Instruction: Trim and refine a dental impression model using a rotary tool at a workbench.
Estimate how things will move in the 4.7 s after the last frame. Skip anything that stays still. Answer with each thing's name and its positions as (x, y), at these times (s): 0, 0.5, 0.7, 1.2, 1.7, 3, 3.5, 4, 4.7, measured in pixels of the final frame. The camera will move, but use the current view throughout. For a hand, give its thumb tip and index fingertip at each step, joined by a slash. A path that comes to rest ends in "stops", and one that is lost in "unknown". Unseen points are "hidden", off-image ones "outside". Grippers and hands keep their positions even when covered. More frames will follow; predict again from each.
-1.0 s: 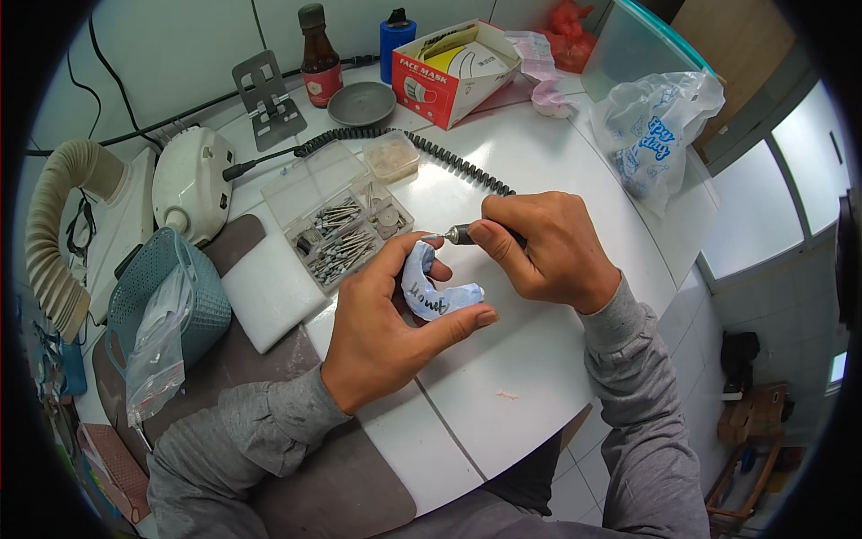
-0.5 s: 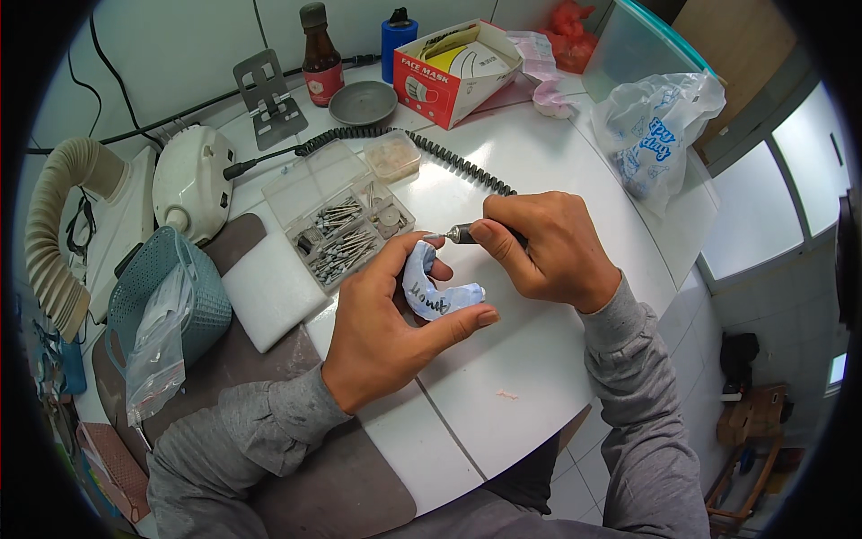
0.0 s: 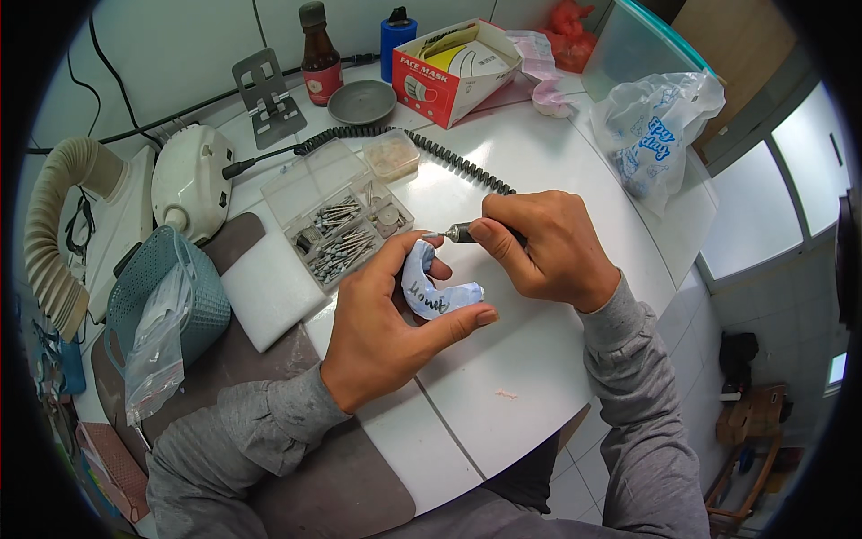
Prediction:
left hand: (490, 318)/(441, 251) (491, 319)/(440, 252) (486, 320)/(440, 249) (490, 318)/(441, 248) (491, 320)/(440, 249) (492, 321)/(442, 249) (490, 320)/(440, 250) (492, 319)/(442, 249) (480, 314)/(444, 231)

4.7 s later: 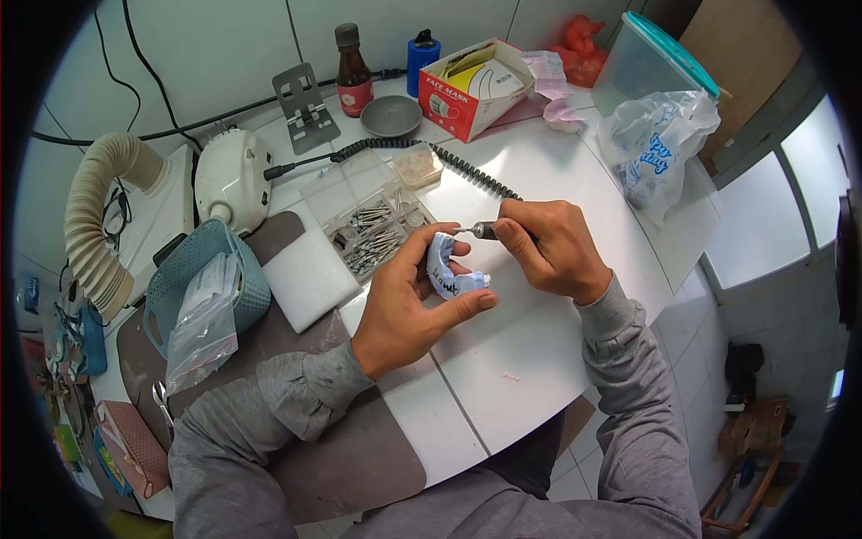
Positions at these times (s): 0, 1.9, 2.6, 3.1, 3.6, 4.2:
light blue dental model: (446, 276) (436, 263) (443, 259) stops
dark rotary tool handpiece: (508, 232) (508, 228) (511, 221) (512, 222) (513, 222) (517, 216)
left hand: (492, 306)/(464, 235) (414, 252)/(450, 221) (415, 249)/(453, 221) (425, 251)/(457, 224) (426, 250)/(458, 225) (457, 279)/(451, 223)
right hand: (495, 222)/(517, 240) (484, 237)/(513, 229) (484, 232)/(518, 227) (484, 235)/(517, 229) (485, 234)/(517, 229) (488, 225)/(520, 222)

